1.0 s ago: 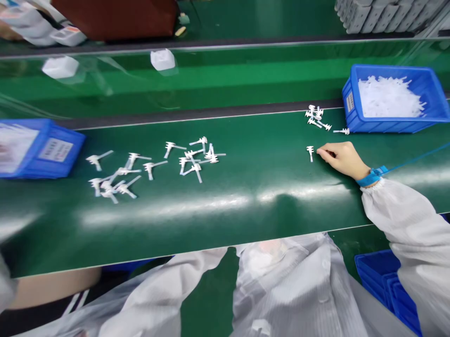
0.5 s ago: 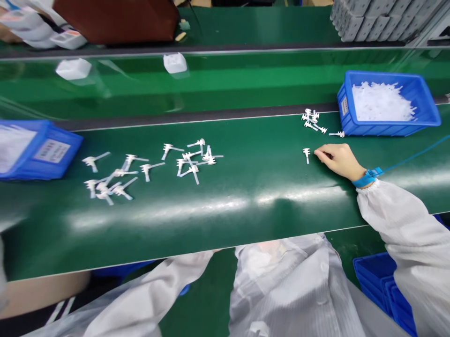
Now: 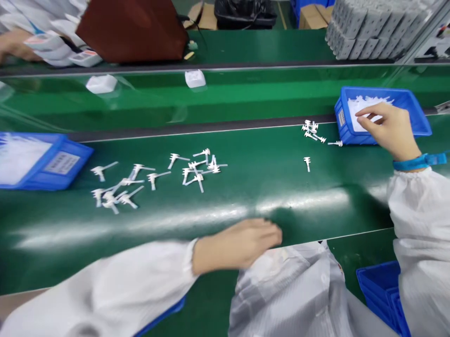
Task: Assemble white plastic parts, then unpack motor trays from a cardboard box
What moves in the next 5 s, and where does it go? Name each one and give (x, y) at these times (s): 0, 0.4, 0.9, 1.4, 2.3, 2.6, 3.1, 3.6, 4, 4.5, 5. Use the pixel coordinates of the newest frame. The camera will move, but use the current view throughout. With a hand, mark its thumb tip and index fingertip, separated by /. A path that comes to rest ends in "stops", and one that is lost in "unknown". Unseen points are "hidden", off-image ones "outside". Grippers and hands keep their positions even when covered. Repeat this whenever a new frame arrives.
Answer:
white plastic valve part with short tube: (337, 143) (337, 143) (338, 144) (326, 154) (294, 161) (295, 163) (295, 165) stops
bunch of white plastic parts: (311, 129) (312, 128) (327, 137) (315, 141) (291, 148) stops
left hand: (273, 238)/(281, 240) (318, 157)/(322, 140) (334, 154)/(335, 139) (322, 153)/(321, 154) (296, 166)/(289, 166) (298, 168)/(297, 166) (300, 169)/(299, 169) (297, 171)/(298, 164) (298, 175)/(299, 169) (300, 170)/(296, 173) (300, 170)/(293, 173)
right hand: (358, 120)/(354, 117) (363, 125)/(358, 120) (349, 128)/(357, 118) (360, 118)/(363, 119) (299, 167)/(302, 169) (300, 167)/(304, 170) (298, 173)/(300, 176) stops

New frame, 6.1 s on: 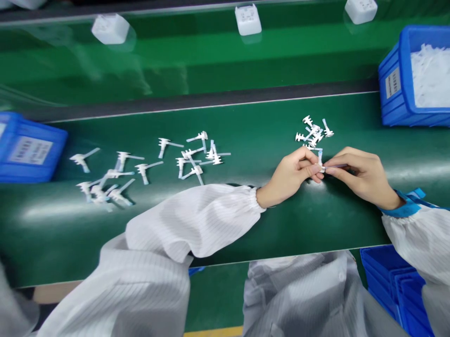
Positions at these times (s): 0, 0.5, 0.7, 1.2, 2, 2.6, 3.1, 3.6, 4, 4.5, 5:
thin translucent tube: (335, 168) (336, 169) (335, 170) (331, 176) (323, 175) (327, 168) (321, 171) (321, 168) (321, 166) (329, 160) (333, 160)
left hand: (329, 167)/(315, 166) (332, 169)/(316, 168) (331, 170)/(315, 169) (330, 173)/(314, 175) (315, 172)/(307, 176) (323, 165)/(308, 170) (314, 167)/(306, 170) (314, 166)/(306, 170) (316, 162)/(307, 167) (324, 166)/(323, 159) (322, 166)/(319, 160)
right hand: (326, 168)/(323, 172) (328, 171)/(323, 173) (327, 171)/(322, 174) (324, 172)/(318, 179) (316, 174)/(313, 180) (319, 171)/(315, 173) (327, 169)/(320, 178) (324, 168)/(316, 180) (320, 163)/(317, 171) (325, 159)/(335, 176) (323, 165)/(323, 171)

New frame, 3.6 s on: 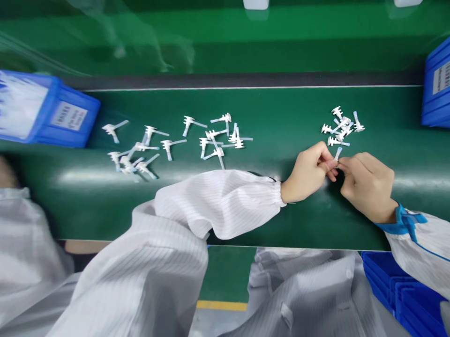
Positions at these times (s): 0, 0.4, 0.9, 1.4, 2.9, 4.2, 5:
white plastic valve part with short tube: (336, 159) (338, 158) (349, 160) (346, 161) (346, 176) (350, 173) (345, 170)
thin translucent tube: (345, 164) (345, 162) (357, 156) (362, 157) (354, 172) (358, 167) (351, 166)
left hand: (336, 162)/(328, 164) (340, 157)/(331, 161) (350, 162)/(349, 155) (347, 162)/(345, 155) (335, 176)/(338, 180) (336, 175)/(342, 180) (333, 171)/(340, 172)
right hand: (349, 165)/(337, 176) (346, 158)/(339, 167) (354, 154)/(359, 174) (350, 161)/(347, 167) (351, 174)/(350, 185) (347, 170)/(351, 179) (349, 167)/(349, 173)

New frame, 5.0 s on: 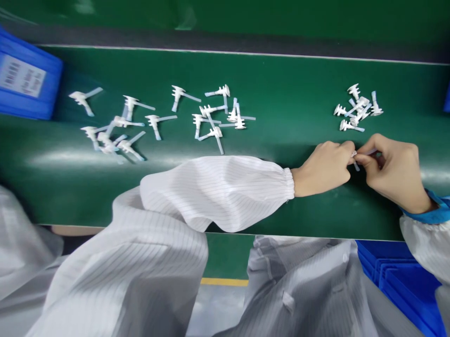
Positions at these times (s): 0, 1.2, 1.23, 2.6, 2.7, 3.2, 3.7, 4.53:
white plastic valve part with short tube: (354, 159) (356, 159) (356, 159) (374, 151) (374, 152) (372, 152) (310, 117) (218, 152)
white plastic valve part with short tube: (348, 125) (348, 125) (348, 125) (348, 125) (348, 125) (348, 125) (348, 125) (346, 136)
thin translucent tube: (364, 154) (372, 152) (372, 152) (391, 151) (391, 150) (386, 152) (308, 150) (205, 148)
left hand: (342, 159)/(348, 161) (346, 157)/(347, 166) (346, 157)/(347, 166) (367, 152)/(355, 167) (367, 152)/(355, 167) (367, 152)/(352, 167) (349, 141)/(352, 87) (305, 156)/(312, 138)
right hand: (361, 156)/(361, 163) (353, 156)/(356, 158) (353, 156)/(355, 158) (372, 151)/(373, 157) (374, 152)/(372, 155) (370, 157)/(366, 147) (359, 150)/(355, 143) (359, 139)/(353, 138)

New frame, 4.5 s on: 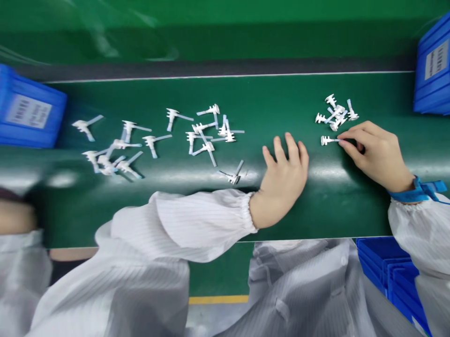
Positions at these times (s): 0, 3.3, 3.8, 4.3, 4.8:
white plastic valve part with short tube: (328, 140) (338, 172) (340, 173) (331, 155) (328, 156)
thin translucent tube: hidden hidden outside (351, 154) (340, 154)
left hand: (293, 162)/(299, 144) (336, 172)/(335, 170) (337, 172)/(339, 172) (339, 152)/(325, 152) (336, 152)/(320, 154)
right hand: (341, 141)/(336, 141) outside outside (358, 157)/(347, 158) (334, 155)/(330, 158)

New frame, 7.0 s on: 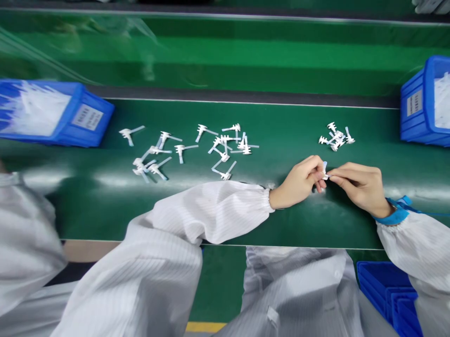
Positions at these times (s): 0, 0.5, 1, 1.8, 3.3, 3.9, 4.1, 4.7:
left hand: (331, 171)/(319, 176) (329, 172)/(319, 179) (323, 176)/(316, 184) (318, 173)/(312, 180) (323, 164)/(321, 172) (324, 177)/(322, 168) (324, 174)/(322, 172) (318, 177)/(318, 183)
right hand: (331, 176)/(324, 180) (328, 178)/(323, 182) (325, 183)/(320, 185) (321, 180)/(314, 183) (332, 171)/(324, 172) (328, 175)/(325, 174) (324, 175)/(321, 177) (322, 176)/(318, 182)

